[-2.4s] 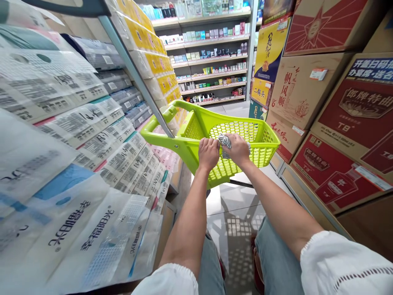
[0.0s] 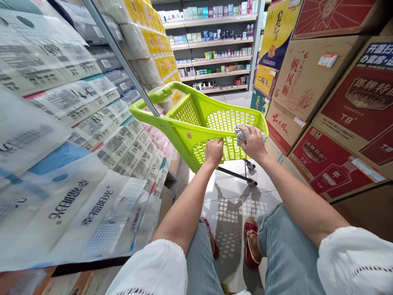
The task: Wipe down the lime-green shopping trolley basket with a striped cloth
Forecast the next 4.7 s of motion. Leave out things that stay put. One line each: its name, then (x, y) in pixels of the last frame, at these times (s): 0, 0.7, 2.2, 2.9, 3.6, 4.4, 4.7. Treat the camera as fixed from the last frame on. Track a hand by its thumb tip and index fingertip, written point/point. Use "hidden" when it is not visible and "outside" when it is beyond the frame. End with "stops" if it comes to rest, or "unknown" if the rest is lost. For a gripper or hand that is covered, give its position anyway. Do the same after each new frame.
lime-green shopping trolley: (206, 125) (209, 127) (208, 126) (210, 126) (215, 126) (208, 126) (206, 126)
striped cloth: (243, 134) (237, 152) (235, 140) (244, 136) (250, 150) (244, 148) (244, 153)
left hand: (222, 144)/(223, 145) (221, 142)/(223, 143) (222, 144)/(224, 146) (232, 142)/(233, 142) (236, 140)/(236, 142) (227, 142)/(228, 143) (226, 141)/(227, 142)
right hand: (242, 140)/(240, 128) (227, 157)/(223, 156) (231, 143)/(228, 136) (242, 137)/(241, 127) (243, 154)/(240, 152) (237, 152)/(235, 152) (235, 155)/(233, 155)

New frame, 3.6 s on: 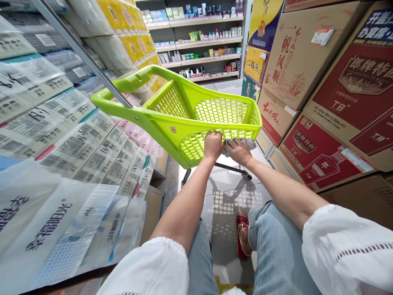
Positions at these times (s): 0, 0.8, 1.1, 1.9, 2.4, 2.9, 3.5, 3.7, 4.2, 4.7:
lime-green shopping trolley: (195, 120) (187, 121) (186, 121) (186, 121) (186, 119) (188, 117) (184, 121) (181, 121) (177, 118) (178, 117)
striped cloth: (237, 146) (230, 143) (230, 149) (229, 149) (220, 123) (243, 124) (232, 130) (234, 130) (218, 134) (224, 134)
left hand: (221, 135)/(221, 137) (211, 138)/(213, 139) (210, 136)/(211, 138) (209, 138)/(211, 140) (209, 126)/(211, 121) (215, 123)/(215, 127) (213, 126)/(212, 132) (210, 126)/(209, 132) (209, 126)/(213, 128) (218, 133)/(219, 136)
right hand: (230, 150)/(226, 148) (223, 149)/(220, 149) (221, 152)/(219, 151) (219, 153)/(217, 153) (218, 128)/(220, 112) (241, 125)/(244, 117) (230, 132)/(233, 120) (234, 132)/(237, 122) (215, 135)/(219, 128) (224, 137)/(224, 128)

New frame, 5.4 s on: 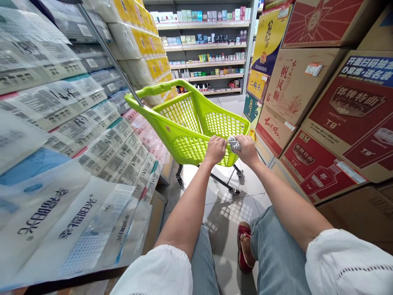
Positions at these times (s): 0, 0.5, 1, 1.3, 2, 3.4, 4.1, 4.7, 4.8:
lime-green shopping trolley: (195, 125) (194, 125) (195, 125) (197, 126) (196, 125) (196, 125) (201, 125) (206, 125) (206, 124)
striped cloth: (235, 144) (234, 148) (233, 160) (238, 165) (236, 162) (226, 145) (215, 149) stops
left hand: (226, 142)/(226, 147) (222, 144)/(221, 148) (226, 148)/(224, 153) (226, 148)/(223, 153) (226, 146)/(224, 152) (214, 147)/(213, 151) (212, 152)/(211, 157) stops
right hand: (232, 146)/(231, 139) (232, 152)/(232, 142) (230, 162)/(225, 160) (227, 170)/(224, 169) (226, 168)/(223, 166) (224, 148)/(226, 148) (213, 152)/(216, 147) (212, 152)/(216, 147) (209, 154)/(213, 148)

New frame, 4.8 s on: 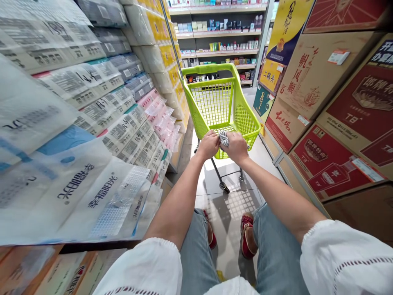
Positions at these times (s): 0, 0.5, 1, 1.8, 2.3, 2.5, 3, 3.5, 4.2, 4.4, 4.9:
striped cloth: (224, 138) (230, 138) (235, 134) (246, 133) (232, 139) (241, 139) (233, 145) (226, 151) (226, 151) (231, 158) (232, 144)
left hand: (221, 141)/(220, 144) (220, 140)/(220, 145) (215, 140)/(214, 145) (215, 140)/(216, 144) (217, 142)/(220, 141) (216, 143)/(218, 140) (213, 152)/(213, 155) (209, 153)/(209, 155) (209, 152)/(209, 154) (208, 151)/(208, 153) (223, 152)/(223, 152)
right hand: (221, 142)/(224, 136) (228, 140)/(231, 135) (233, 137)/(237, 135) (243, 136)/(247, 130) (231, 145)/(232, 134) (239, 143)/(241, 133) (232, 149)/(230, 141) (217, 156)/(215, 154) (218, 154)/(215, 153) (220, 161)/(218, 162) (229, 146)/(225, 142)

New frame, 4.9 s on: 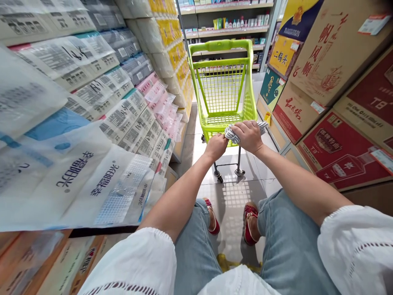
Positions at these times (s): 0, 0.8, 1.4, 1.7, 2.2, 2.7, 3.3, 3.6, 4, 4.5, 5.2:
striped cloth: (238, 132) (240, 127) (241, 137) (239, 127) (243, 142) (237, 122) (238, 120) (251, 113) (231, 125) (238, 121) (235, 119)
left hand: (228, 140)/(227, 141) (222, 135)/(221, 138) (222, 136)/(222, 138) (222, 135)/(221, 138) (222, 136)/(221, 139) (224, 135)/(222, 139) (231, 121)/(230, 128) (234, 121)/(231, 129) (226, 125)/(226, 129) (220, 124)/(218, 133) (214, 124)/(213, 132)
right hand: (235, 134)/(231, 129) (234, 129)/(230, 124) (232, 139)/(229, 139) (236, 127)/(232, 122) (234, 143)/(231, 144) (238, 123)/(238, 116) (236, 120)/(236, 115) (250, 113)/(253, 107) (230, 127)/(230, 119) (238, 123)/(238, 115) (234, 123)/(236, 119)

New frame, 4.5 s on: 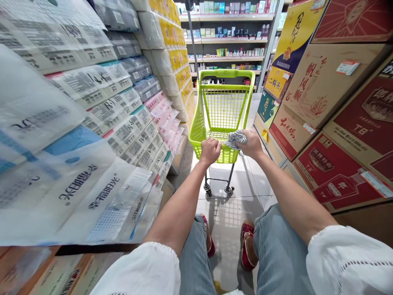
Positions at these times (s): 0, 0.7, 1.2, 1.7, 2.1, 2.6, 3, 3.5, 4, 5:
lime-green shopping trolley: (222, 116) (231, 117) (236, 118) (239, 118) (239, 118) (239, 118) (238, 117) (237, 117) (236, 117) (241, 117)
striped cloth: (236, 139) (234, 139) (230, 149) (228, 154) (233, 160) (232, 159) (232, 151) (231, 152) (226, 157) (226, 134)
right hand: (237, 142)/(237, 135) (233, 142)/(235, 138) (229, 154)/(230, 145) (227, 157)/(223, 154) (226, 164)/(224, 163) (225, 163)/(223, 162) (222, 155)/(220, 153) (222, 156)/(219, 154) (226, 159)/(226, 154) (223, 138)/(227, 138)

